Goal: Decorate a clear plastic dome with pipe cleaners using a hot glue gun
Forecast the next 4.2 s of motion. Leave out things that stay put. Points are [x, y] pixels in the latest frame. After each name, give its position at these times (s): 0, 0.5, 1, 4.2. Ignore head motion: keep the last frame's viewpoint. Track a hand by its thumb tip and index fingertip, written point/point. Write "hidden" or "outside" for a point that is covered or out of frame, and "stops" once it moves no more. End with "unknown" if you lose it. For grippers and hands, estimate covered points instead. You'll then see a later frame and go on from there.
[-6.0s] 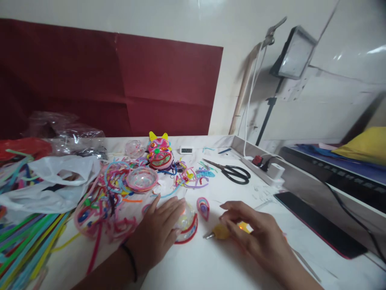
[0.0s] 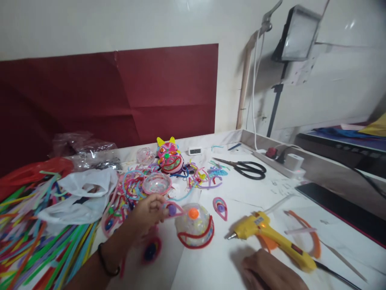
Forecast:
pink teardrop pipe cleaner eye with purple center: [172, 210] [178, 215] [180, 218] [182, 220]
left hand: [169, 209]/[163, 206] [176, 213]/[173, 210] [176, 217]/[175, 215] [175, 232]/[180, 210]

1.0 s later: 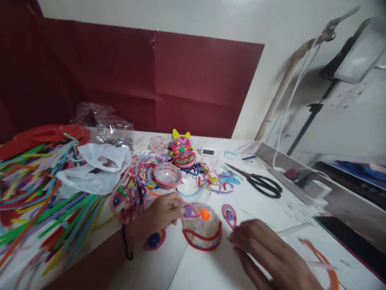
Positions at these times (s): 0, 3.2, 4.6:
clear plastic dome with orange pom-pom and red trim: [202, 226] [198, 219] [203, 224]
left hand: [186, 210]/[184, 208] [179, 224]/[187, 204] [186, 220]/[191, 207]
right hand: [236, 242]/[220, 238] [209, 221]/[205, 205] [236, 221]/[222, 208]

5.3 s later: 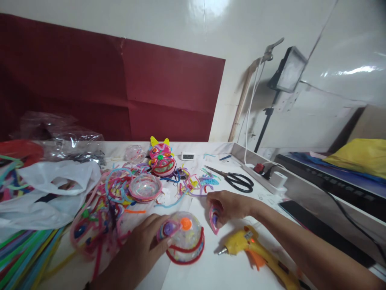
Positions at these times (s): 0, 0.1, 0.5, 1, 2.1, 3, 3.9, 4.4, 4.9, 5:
clear plastic dome with orange pom-pom and red trim: [185, 237] [185, 237] [185, 238] [185, 238] [184, 242] [178, 219] stops
pink teardrop pipe cleaner eye with purple center: [168, 229] [169, 229] [168, 228] [167, 228] [166, 229] [163, 215] [159, 215] stops
pink teardrop pipe cleaner eye with purple center: [214, 217] [216, 217] [203, 217] [199, 216] [196, 222] [192, 213] [188, 211] stops
left hand: [167, 236]/[173, 219] [167, 236]/[173, 219] [167, 236]/[174, 217] [166, 235]/[173, 218] [165, 236]/[171, 214] [166, 223]/[168, 203] [165, 214]/[166, 202] [165, 219]/[162, 200] stops
right hand: [219, 231]/[212, 212] [221, 232]/[217, 215] [209, 225]/[206, 213] [199, 222]/[201, 215] [196, 227]/[198, 222] [191, 218]/[193, 207] [184, 215]/[188, 204] [187, 215]/[190, 205] [191, 216]/[192, 206] [192, 217]/[193, 206]

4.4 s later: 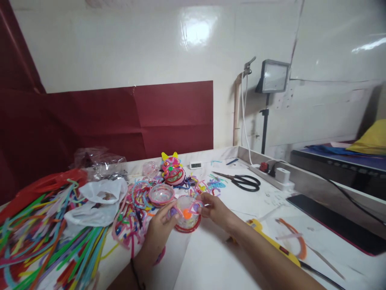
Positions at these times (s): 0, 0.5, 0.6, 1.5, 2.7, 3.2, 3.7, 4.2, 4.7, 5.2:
clear plastic dome with orange pom-pom and red trim: [187, 214] [187, 215] [187, 215] [187, 214] [193, 197] [194, 203] stops
pink teardrop pipe cleaner eye with purple center: [173, 213] [173, 213] [173, 213] [172, 212] [180, 193] [181, 201] [183, 205] stops
pink teardrop pipe cleaner eye with purple center: [197, 208] [197, 208] [197, 208] [197, 207] [202, 189] [203, 197] [204, 200] stops
left hand: [179, 215]/[176, 202] [179, 215]/[176, 203] [179, 215]/[176, 203] [178, 214]/[175, 204] [187, 193]/[181, 185] [189, 201]/[182, 192] [190, 207]/[184, 194] [191, 207]/[184, 193] [191, 206]/[183, 192] [192, 206]/[182, 191]
right hand: [195, 211]/[198, 204] [198, 212]/[200, 204] [199, 212]/[200, 204] [199, 211]/[198, 203] [201, 189]/[202, 186] [204, 198]/[201, 193] [207, 203]/[201, 196] [209, 202]/[201, 194] stops

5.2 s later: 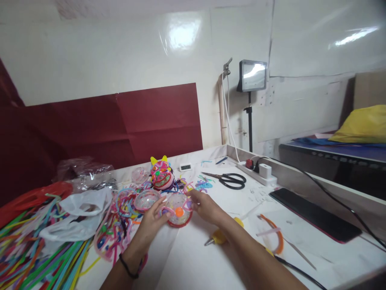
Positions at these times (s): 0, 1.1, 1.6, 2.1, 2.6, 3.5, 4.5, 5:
left hand: [173, 211]/[166, 196] [173, 211]/[167, 197] [173, 211]/[167, 197] [173, 211]/[168, 197] [172, 210]/[166, 198] [171, 214]/[166, 198] [169, 213]/[163, 209] [170, 213]/[164, 210]

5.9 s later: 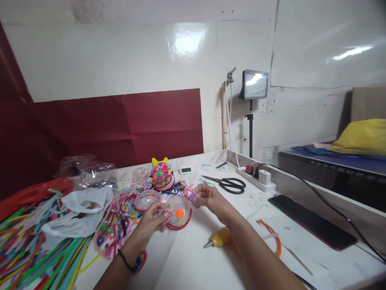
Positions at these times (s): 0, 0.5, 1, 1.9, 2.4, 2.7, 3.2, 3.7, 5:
pink teardrop pipe cleaner eye with purple center: [192, 196] [189, 201] [186, 203] [179, 201] [175, 207] [172, 208] [169, 211] [169, 213] [192, 201]
left hand: [172, 213]/[164, 212] [172, 212]/[164, 212] [169, 211]/[164, 212] [166, 210]/[162, 207] [165, 209]/[162, 206] [167, 210]/[164, 207] [167, 211]/[165, 210] [165, 207]/[165, 206] [169, 210]/[165, 210]
right hand: [191, 201]/[195, 196] [188, 207]/[190, 201] [185, 210]/[188, 202] [180, 206]/[179, 193] [177, 213]/[176, 198] [175, 217]/[173, 199] [172, 210]/[171, 213] [177, 205]/[174, 207] [193, 191]/[196, 193]

